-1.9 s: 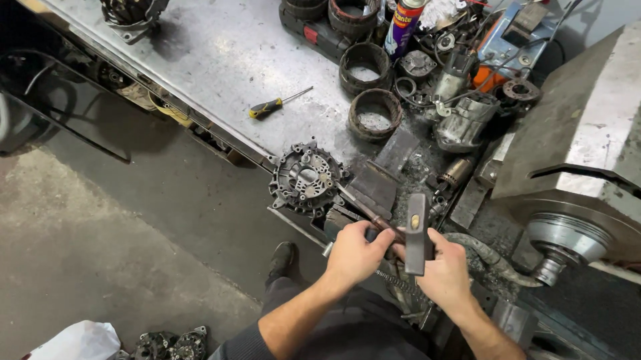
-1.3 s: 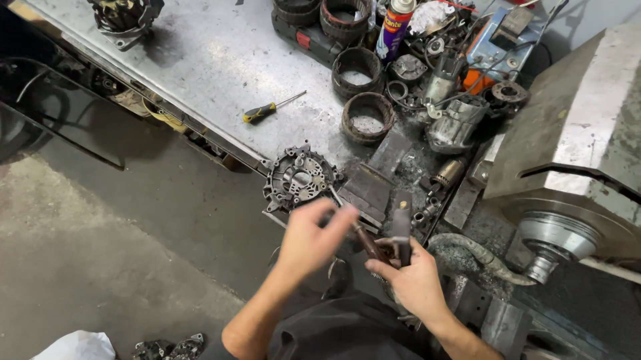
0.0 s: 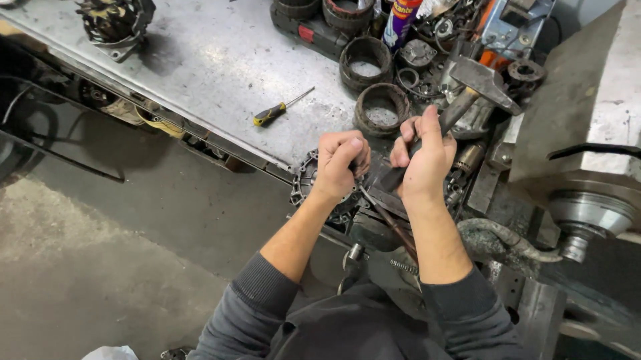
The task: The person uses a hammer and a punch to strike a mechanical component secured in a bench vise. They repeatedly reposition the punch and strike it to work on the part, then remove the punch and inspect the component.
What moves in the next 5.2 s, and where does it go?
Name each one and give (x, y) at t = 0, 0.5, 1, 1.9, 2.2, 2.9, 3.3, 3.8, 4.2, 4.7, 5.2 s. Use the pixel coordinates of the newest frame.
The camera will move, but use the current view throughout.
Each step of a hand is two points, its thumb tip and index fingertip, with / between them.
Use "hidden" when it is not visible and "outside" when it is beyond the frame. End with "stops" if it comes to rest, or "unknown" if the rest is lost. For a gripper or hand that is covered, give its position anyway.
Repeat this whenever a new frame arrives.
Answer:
steel hammer with dark handle: (453, 112) (431, 111) (416, 113) (409, 114) (409, 114) (407, 114) (407, 113) (408, 113) (423, 109) (446, 113) (453, 119)
dark metal punch: (354, 165) (371, 152) (340, 151) (347, 171) (339, 170) (344, 172) (340, 160) (369, 153) (364, 140) (366, 142) (369, 142)
left hand: (359, 137)/(354, 163) (382, 130)/(367, 160) (336, 126)/(341, 155) (356, 148)/(350, 174) (347, 151)/(342, 173) (356, 155)/(346, 178) (347, 141)/(343, 163) (373, 134)/(368, 161) (390, 142)/(378, 157) (390, 140)/(377, 159) (393, 143)/(383, 157)
right hand: (436, 107)/(420, 137) (416, 104)/(407, 133) (400, 110)/(394, 136) (395, 114)/(390, 136) (395, 115)/(389, 137) (394, 116)/(389, 139) (391, 116)/(389, 141) (393, 114)/(387, 143) (407, 112)/(402, 124) (432, 128)/(447, 114) (464, 144)/(460, 153)

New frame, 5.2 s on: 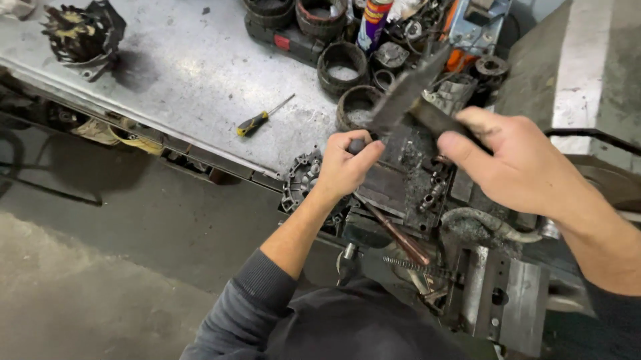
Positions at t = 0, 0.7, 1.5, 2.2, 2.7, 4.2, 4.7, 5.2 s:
steel hammer with dark handle: (437, 120) (414, 121) (405, 145) (438, 121) (444, 184) (441, 196) (428, 190) (427, 188)
dark metal punch: (355, 147) (355, 145) (354, 148) (358, 149) hidden hidden (238, 183) (234, 183)
large screwdriver with reddish-brown handle: (392, 229) (392, 229) (392, 229) (392, 229) (392, 229) (399, 198) (390, 195) (392, 194)
left hand: (379, 147)/(369, 162) (378, 146)/(370, 162) (379, 150)/(373, 161) (380, 150)/(368, 163) (378, 133)/(383, 151) (291, 152)/(283, 172) (236, 147)/(232, 174) (231, 147)/(226, 172)
right hand: (449, 145)/(446, 153) (428, 147)/(442, 133) (416, 173)/(432, 165) (437, 146)/(452, 129) (433, 206)/(445, 216) (418, 220)/(432, 216) (419, 216)/(430, 209) (420, 213)/(432, 204)

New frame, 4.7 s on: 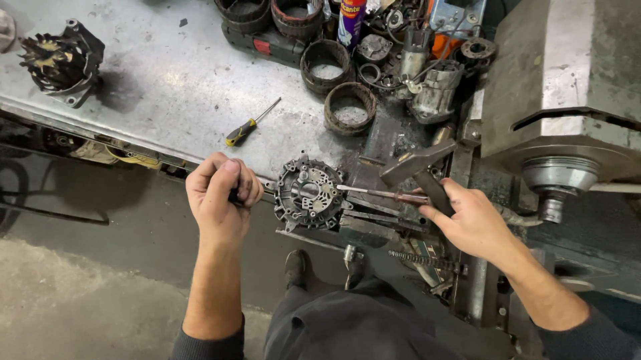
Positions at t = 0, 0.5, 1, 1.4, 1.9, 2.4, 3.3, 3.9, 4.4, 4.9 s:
steel hammer with dark handle: (431, 186) (429, 183) (491, 192) (507, 227) (499, 234) (458, 197) (412, 189) (438, 184) (449, 205) (331, 196)
dark metal punch: (236, 197) (232, 197) (276, 178) (308, 165) (344, 149) (279, 164) (244, 246) (254, 257) (257, 224) hidden
large screwdriver with reddish-brown handle: (393, 195) (394, 194) (430, 189) (447, 220) (440, 225) (407, 196) (371, 195) (378, 194) (374, 176) (290, 126)
left hand: (232, 161)/(229, 189) (226, 161)/(223, 187) (346, 121)/(342, 146) (363, 130)/(353, 153) (359, 141)/(358, 164) (272, 121)/(274, 151) (218, 221)/(225, 240) (233, 234)/(241, 252) (284, 218)/(289, 230) (287, 171)/(301, 159)
right hand: (423, 213)/(434, 205) (425, 210)/(436, 199) (466, 216)/(467, 198) (480, 250)/(482, 231) (472, 255)/(473, 236) (433, 220)/(447, 218) (396, 213)/(396, 200) (408, 208)/(420, 209) (406, 215)/(426, 218) (299, 195)/(307, 200)

